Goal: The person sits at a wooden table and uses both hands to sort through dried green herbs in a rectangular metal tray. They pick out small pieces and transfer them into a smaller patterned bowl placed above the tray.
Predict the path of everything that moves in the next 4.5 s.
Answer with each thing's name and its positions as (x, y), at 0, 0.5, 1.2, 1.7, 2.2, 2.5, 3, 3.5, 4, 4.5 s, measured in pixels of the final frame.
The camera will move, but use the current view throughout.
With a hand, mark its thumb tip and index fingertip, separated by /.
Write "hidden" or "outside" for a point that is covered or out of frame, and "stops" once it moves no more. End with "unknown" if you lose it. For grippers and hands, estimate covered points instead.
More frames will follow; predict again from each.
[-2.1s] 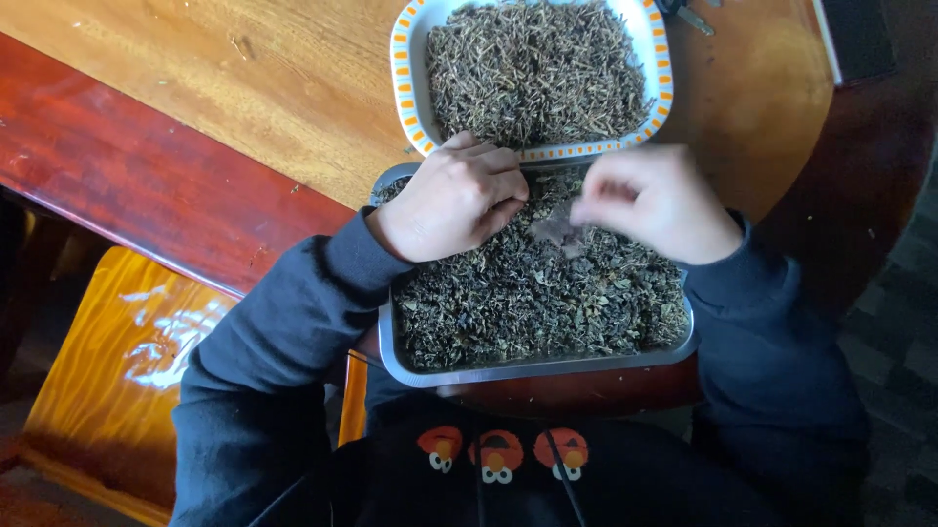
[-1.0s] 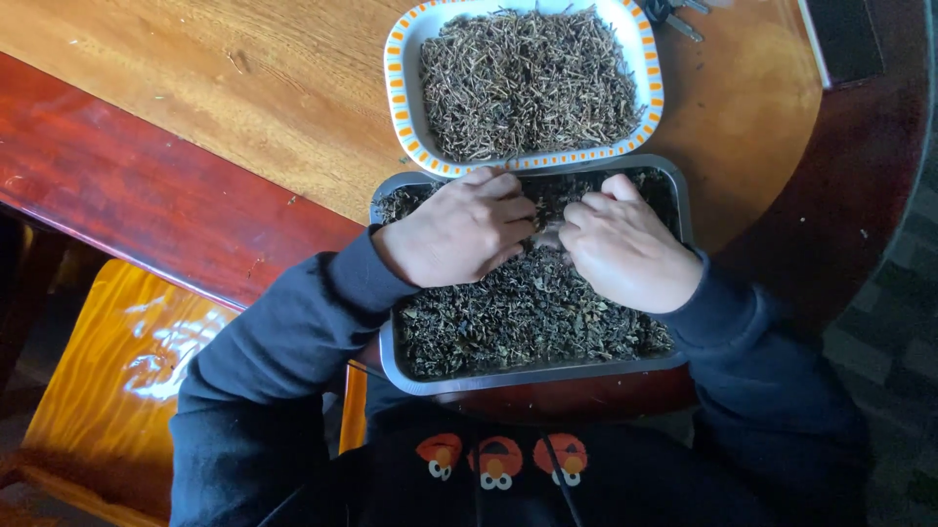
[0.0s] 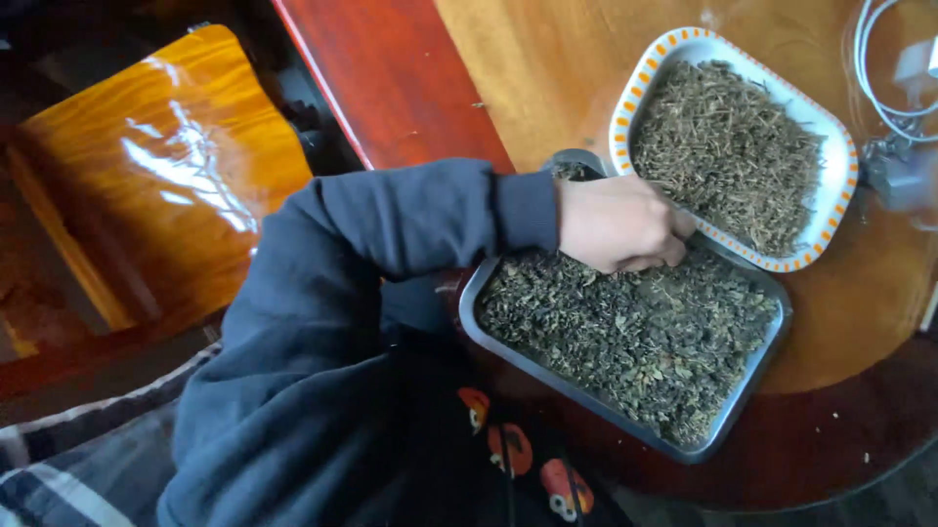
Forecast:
left hand: (663, 262)/(650, 259) (647, 280)/(653, 274) (620, 286)/(642, 294) (670, 287)/(672, 292) (660, 307)/(682, 305) (650, 302)/(657, 297) (666, 278)/(680, 290) (669, 278)/(670, 289) stops

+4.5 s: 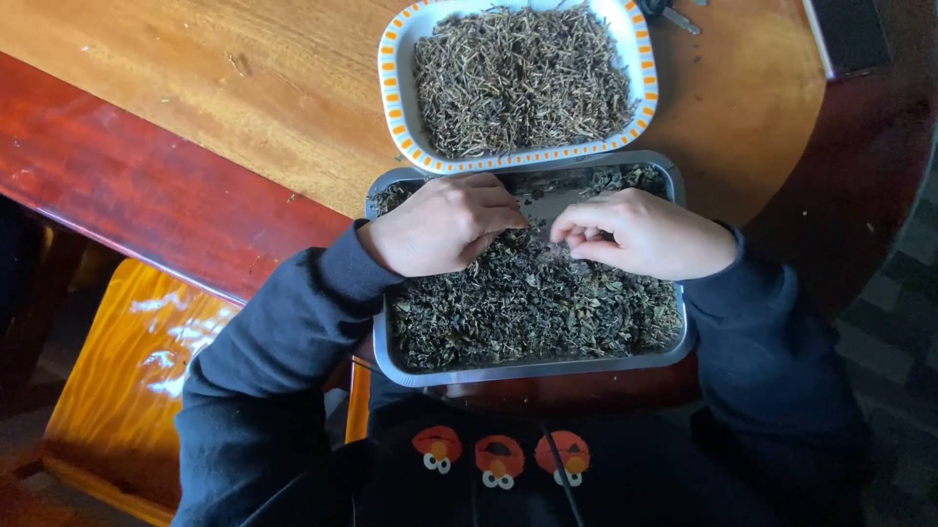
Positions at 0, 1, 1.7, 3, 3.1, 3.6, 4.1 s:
left hand: (507, 227)/(517, 233) (507, 228)/(515, 235) (506, 228)/(514, 234) (510, 280)/(531, 269) (509, 282)/(519, 268) (510, 261)/(512, 257) (495, 251)/(510, 259)
right hand: (573, 251)/(569, 251) (587, 215)/(577, 208) (568, 277)/(563, 277) (579, 227)/(574, 210) (580, 232)/(572, 222) (566, 257)/(557, 254) (589, 182)/(574, 165)

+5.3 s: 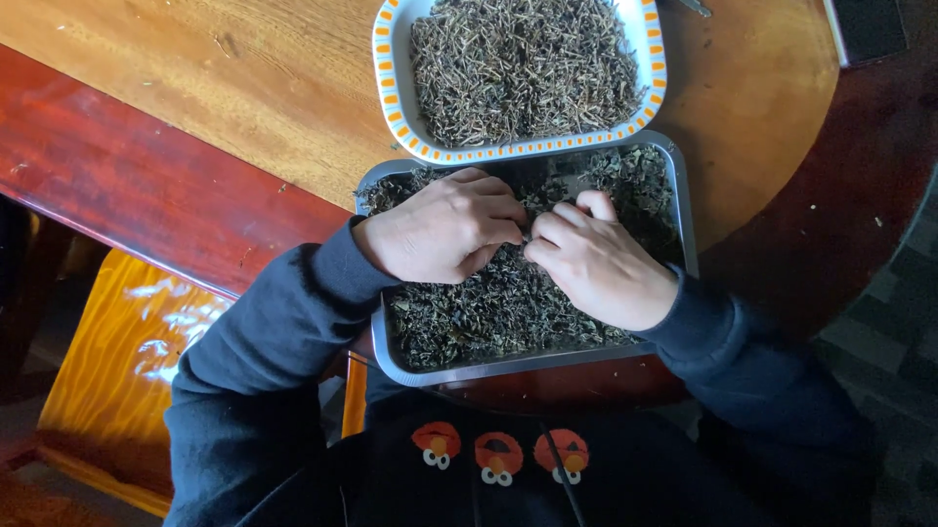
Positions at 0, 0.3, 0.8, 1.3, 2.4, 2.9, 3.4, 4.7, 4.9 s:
small dried herb stem: hidden hidden hidden hidden hidden hidden hidden (525, 246) (530, 228)
left hand: (498, 242)/(517, 246) (499, 242)/(518, 246) (500, 241)/(518, 249) (498, 241)/(514, 247) (520, 334)/(567, 279) (525, 254)/(544, 247) (520, 215)/(539, 215) (503, 191)/(519, 202) (525, 211)/(526, 216)
right hand: (548, 260)/(541, 260) (559, 250)/(552, 251) (544, 262)/(542, 268) (545, 265)/(553, 265) (620, 201)/(611, 197) (622, 244)/(617, 234) (566, 330)/(596, 344) (529, 240)/(529, 242) (540, 232)/(542, 238)

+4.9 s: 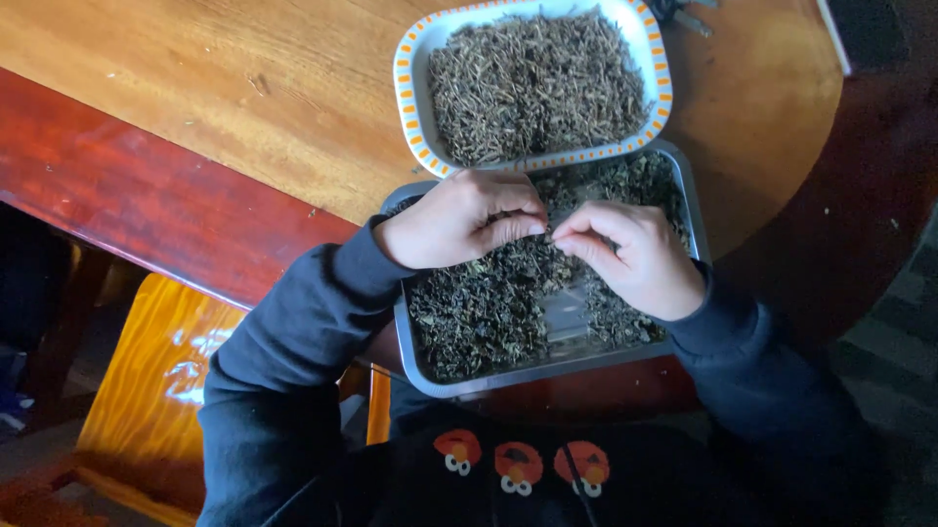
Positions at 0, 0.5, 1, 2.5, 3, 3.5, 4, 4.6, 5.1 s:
left hand: (544, 220)/(546, 225) (553, 229)/(546, 226) (521, 183)/(517, 169) (529, 219)/(541, 215) (511, 215)/(526, 221) (525, 218)/(542, 228) (532, 325)/(545, 310) (519, 236)/(520, 243) (515, 227)/(519, 230)
right hand: (559, 240)/(561, 246) (562, 229)/(556, 238) (559, 213)/(536, 173) (607, 234)/(579, 215) (577, 260)/(569, 260) (556, 269)/(546, 269) (611, 256)/(623, 256) (579, 169)/(561, 168) (574, 253)/(574, 238)

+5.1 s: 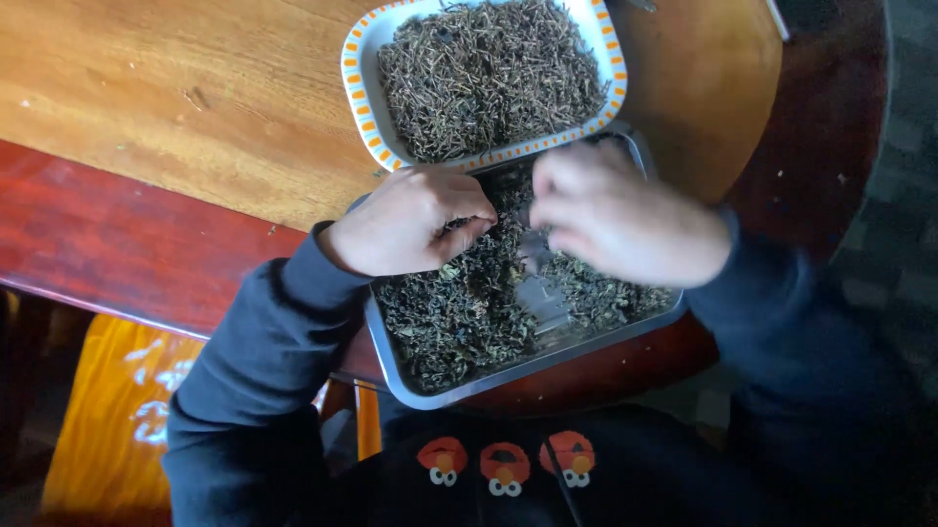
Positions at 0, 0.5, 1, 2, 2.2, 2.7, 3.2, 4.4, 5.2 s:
left hand: (486, 224)/(490, 226) (488, 222)/(492, 223) (486, 222)/(493, 223) (508, 251)/(500, 255) (504, 250)/(496, 254) (500, 254)/(504, 258) (500, 249)/(500, 253) (484, 182)/(484, 156) (501, 272)/(500, 270)
right hand: (548, 243)/(546, 228) (560, 271)/(567, 276) (538, 278)/(537, 273) (543, 261)/(540, 263) (560, 292)/(549, 302) (579, 289)/(565, 296) (565, 291)/(565, 295) (575, 245)/(546, 211) (566, 304)/(548, 287)

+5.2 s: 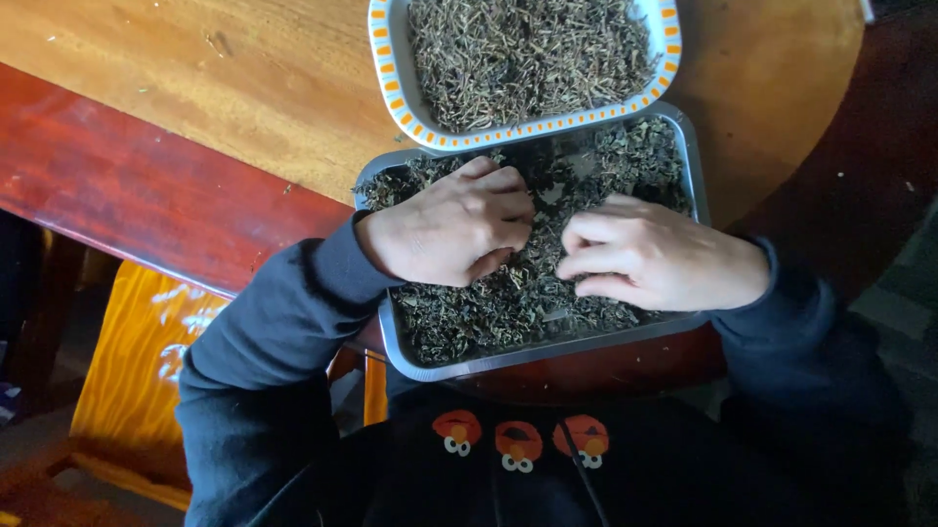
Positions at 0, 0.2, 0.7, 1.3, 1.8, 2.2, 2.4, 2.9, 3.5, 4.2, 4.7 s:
left hand: (512, 255)/(511, 252) (514, 271)/(531, 263) (523, 276)/(517, 272) (543, 269)/(540, 269) (546, 249)/(553, 249) (527, 228)/(550, 234) (531, 226)/(546, 231) (514, 204)/(537, 208) (525, 251)/(517, 254) (545, 232)/(531, 238) (538, 227)/(517, 235)
right hand: (578, 295)/(560, 275) (586, 284)/(568, 268) (583, 281)/(572, 268) (596, 219)/(585, 208) (598, 229)/(592, 225) (607, 215)/(596, 217) (598, 212)/(590, 214) (588, 129)/(576, 91) (598, 229)/(589, 214) (610, 240)/(613, 236) (580, 263)/(573, 258)

